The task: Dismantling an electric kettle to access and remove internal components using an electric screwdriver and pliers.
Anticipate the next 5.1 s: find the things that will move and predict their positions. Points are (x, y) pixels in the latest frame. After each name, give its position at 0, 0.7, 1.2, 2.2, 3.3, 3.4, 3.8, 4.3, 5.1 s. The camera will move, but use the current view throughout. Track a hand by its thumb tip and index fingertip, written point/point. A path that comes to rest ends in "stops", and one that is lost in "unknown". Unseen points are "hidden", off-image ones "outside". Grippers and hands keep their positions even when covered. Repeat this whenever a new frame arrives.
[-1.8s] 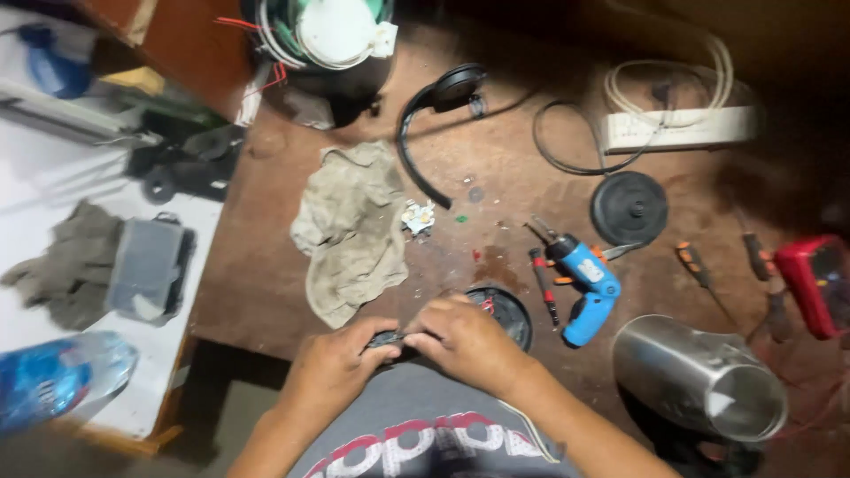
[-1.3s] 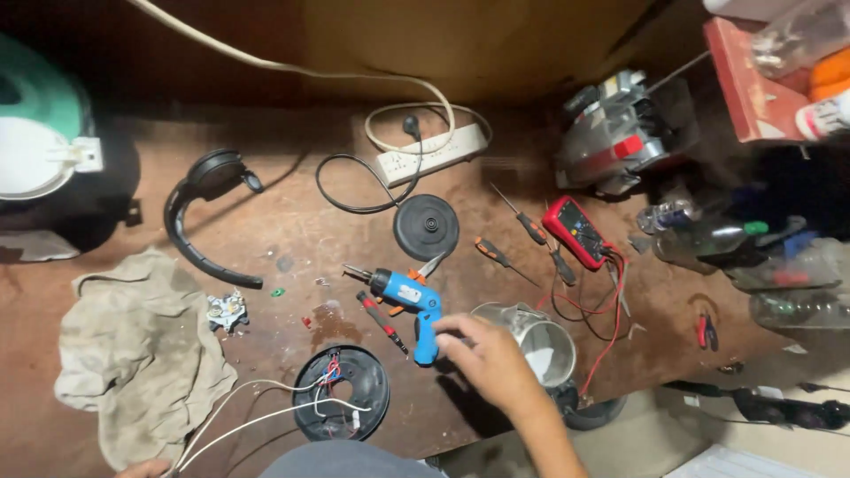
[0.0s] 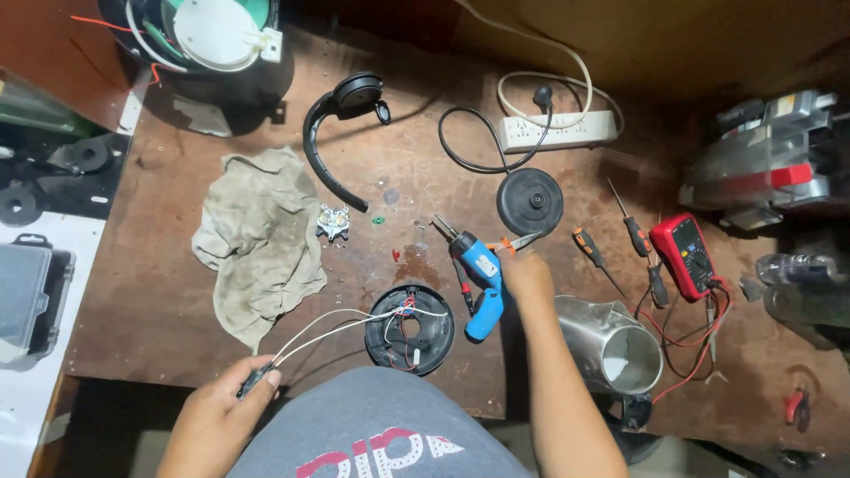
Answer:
orange-handled needle-nose pliers: (509, 246) (542, 239) (435, 380) (367, 370) (362, 386) (364, 384) (362, 376) (375, 370) (388, 371)
small black switch with white wire: (255, 380) (256, 379) (287, 355) (302, 350) (314, 355) (313, 353) (312, 354) (315, 356) (319, 364)
left hand: (273, 374)/(279, 366) (274, 376)/(283, 364) (300, 355)/(303, 338) (314, 346)/(312, 325) (322, 358)/(318, 338) (320, 356)/(318, 337) (320, 357)/(320, 332) (324, 356)/(329, 334) (330, 365)/(337, 349)
right hand: (500, 245)/(507, 262) (536, 236)/(547, 243) (445, 404)/(426, 357) (386, 397)/(383, 399) (356, 410)/(354, 401) (358, 410)/(355, 398) (368, 401)/(365, 402) (397, 395)/(372, 389) (404, 392)/(379, 378)

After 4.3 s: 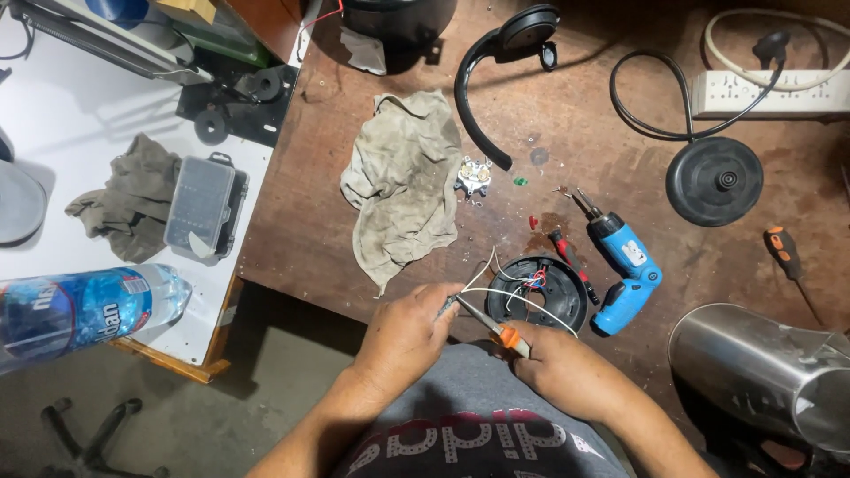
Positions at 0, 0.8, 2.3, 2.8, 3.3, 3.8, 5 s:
orange-handled needle-nose pliers: (507, 336) (518, 340) (638, 339) (539, 340) (555, 328) (570, 328) (630, 283)
small black switch with white wire: (445, 307) (449, 316) (440, 341) (454, 319) (476, 303) hidden (346, 201)
left hand: (455, 309)/(460, 288) (460, 320)/(467, 305) (446, 357)/(446, 354) (468, 329)/(471, 313) (485, 323)/(465, 293) (505, 313)/(476, 300) (357, 189)/(349, 185)
right hand: (524, 365)/(496, 352) (529, 364)/(501, 342) (621, 350)/(577, 323) (549, 367)/(518, 333) (556, 352)/(554, 331) (559, 355)/(567, 336) (611, 297)/(604, 299)

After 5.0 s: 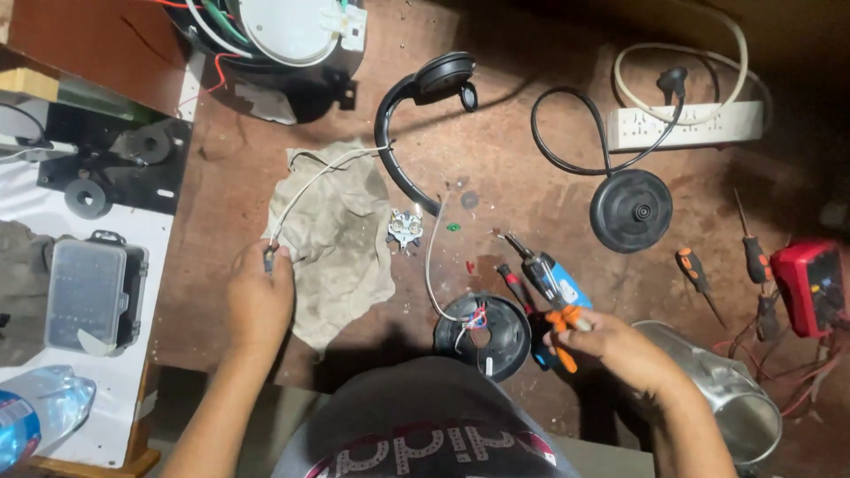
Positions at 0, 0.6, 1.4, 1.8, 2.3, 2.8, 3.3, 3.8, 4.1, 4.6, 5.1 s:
orange-handled needle-nose pliers: (564, 320) (607, 274) (600, 272) (600, 272) (600, 272) (600, 272) (600, 272) (600, 272) (600, 272) (599, 274) (628, 272)
round black kettle bottom cover: (482, 336) (480, 329) (433, 311) (434, 318) (435, 320) (435, 321) (435, 322) (443, 323) (459, 351) (426, 317) (427, 321)
round switch with red, blue and white wire harness: (477, 316) (474, 313) (473, 306) (471, 311) (473, 313) (473, 314) (474, 315) (473, 317) (473, 341) (418, 299) (414, 303)
left hand: (280, 247)/(270, 240) (461, 332)/(447, 319) (476, 322)/(469, 311) (473, 321)/(470, 311) (477, 322)/(473, 310) (480, 323)/(472, 311) (478, 323)/(468, 317) (468, 332)/(463, 322) (450, 324)/(441, 299) (410, 301)/(422, 275) (408, 299)/(420, 280)
right hand: (548, 334)/(543, 333) (596, 283)/(625, 267) (485, 343)/(485, 330) (478, 347)/(488, 311) (480, 355)/(482, 307) (480, 355)/(484, 309) (477, 356)/(483, 309) (485, 348)/(486, 306) (507, 349)/(493, 310) (592, 288)/(602, 282) (629, 277)/(641, 282)

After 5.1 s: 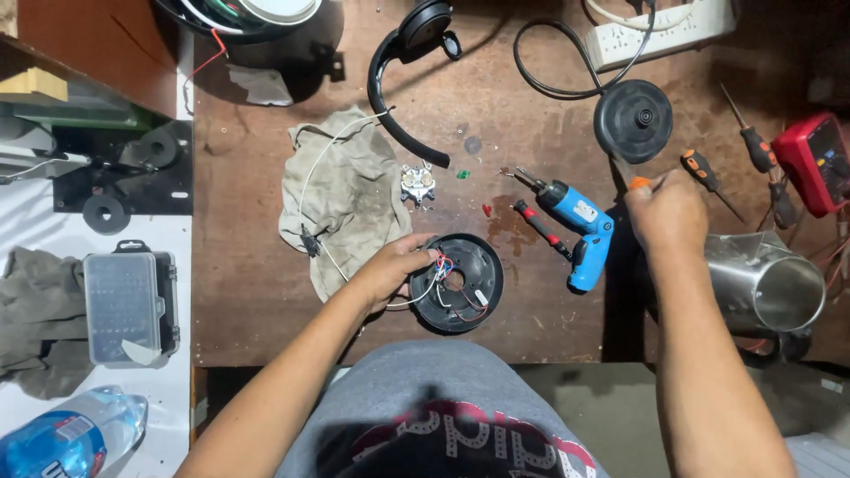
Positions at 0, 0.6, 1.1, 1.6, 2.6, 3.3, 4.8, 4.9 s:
orange-handled needle-nose pliers: (639, 186) (465, 287) (458, 278) (453, 276) (461, 298) (467, 295) stops
left hand: (437, 254)/(442, 239) (430, 252)/(437, 249) (430, 255)/(436, 248) (434, 256)/(442, 247) (441, 277)/(459, 257) (442, 271)/(454, 254) stops
right hand: (641, 190)/(653, 193) (481, 310)/(460, 308) (484, 305)/(464, 302) (481, 304)/(456, 300) (483, 327)/(478, 328) (494, 327)/(486, 321) (489, 316)/(470, 319) (490, 316)/(472, 319)

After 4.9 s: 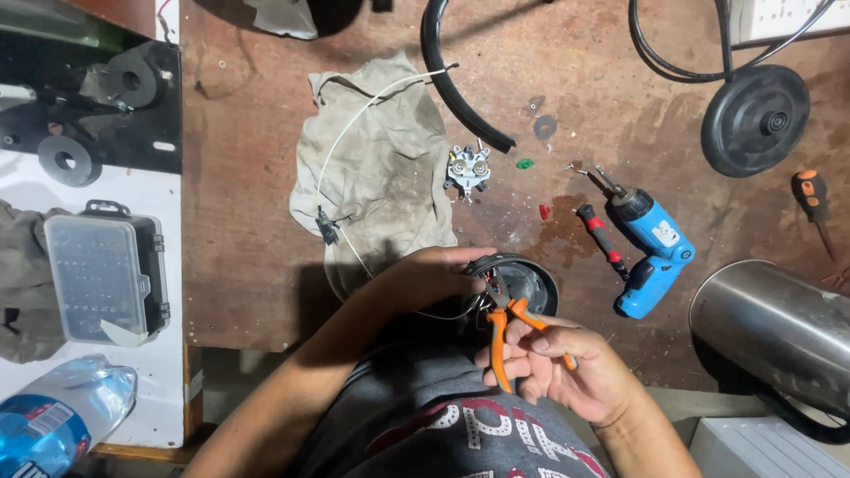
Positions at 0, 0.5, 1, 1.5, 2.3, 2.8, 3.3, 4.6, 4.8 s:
orange-handled needle-nose pliers: (506, 311) (507, 312) (511, 313) (512, 311) (506, 308) (510, 312) (510, 310) (537, 316) (533, 305)
left hand: (483, 285)/(496, 252) (482, 284)/(494, 253) (482, 283)/(495, 251) (483, 281)/(494, 251) (478, 291)/(498, 258) (483, 286)/(496, 254) (485, 284)/(494, 251) (494, 257)/(491, 244) (495, 245)/(494, 244)
right hand: (534, 347)/(511, 343) (539, 345)/(515, 338) (548, 343)/(515, 340) (548, 340)/(515, 337) (536, 338)/(518, 337) (536, 349)/(512, 346) (537, 345)/(506, 342) (540, 341)/(539, 348) (515, 322)/(524, 335)

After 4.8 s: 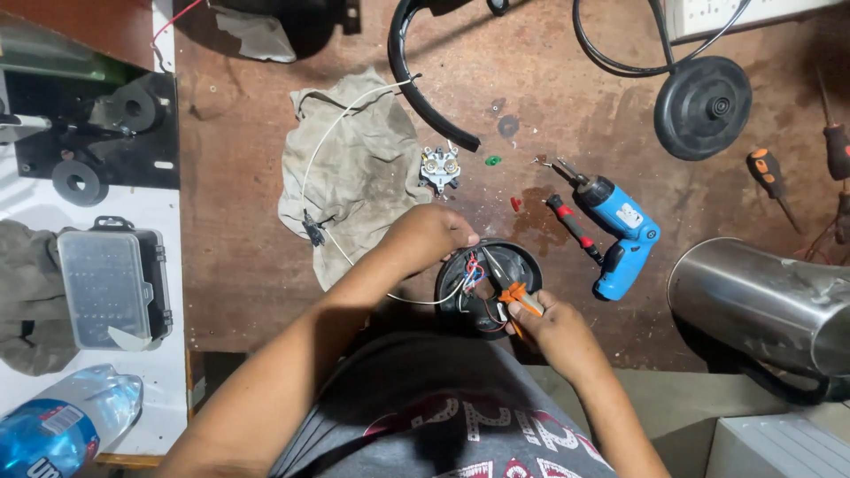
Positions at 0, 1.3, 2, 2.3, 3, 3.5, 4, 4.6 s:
orange-handled needle-nose pliers: (513, 293) (577, 278) (573, 287) stops
round black kettle bottom cover: (489, 287) (488, 278) (461, 285) (450, 288) (456, 288) (455, 268) (481, 280) (489, 329)
round switch with red, blue and white wire harness: (473, 268) (468, 234) (497, 249) (489, 252) (488, 251) (498, 241) (521, 254) (511, 277)
left hand: (472, 238)/(473, 238) (451, 260)/(444, 238) (481, 274)/(476, 245) (481, 272)/(468, 263) (480, 271)/(475, 269) (490, 268)/(489, 259) (514, 289)/(511, 272) (517, 270)/(514, 258)
right hand: (497, 311)/(507, 323) (566, 310)/(587, 298) (487, 276)/(483, 262) (481, 287)/(478, 266) (481, 318)/(491, 271) (486, 317)/(507, 278) (512, 269)/(506, 255) (523, 267)/(523, 255)

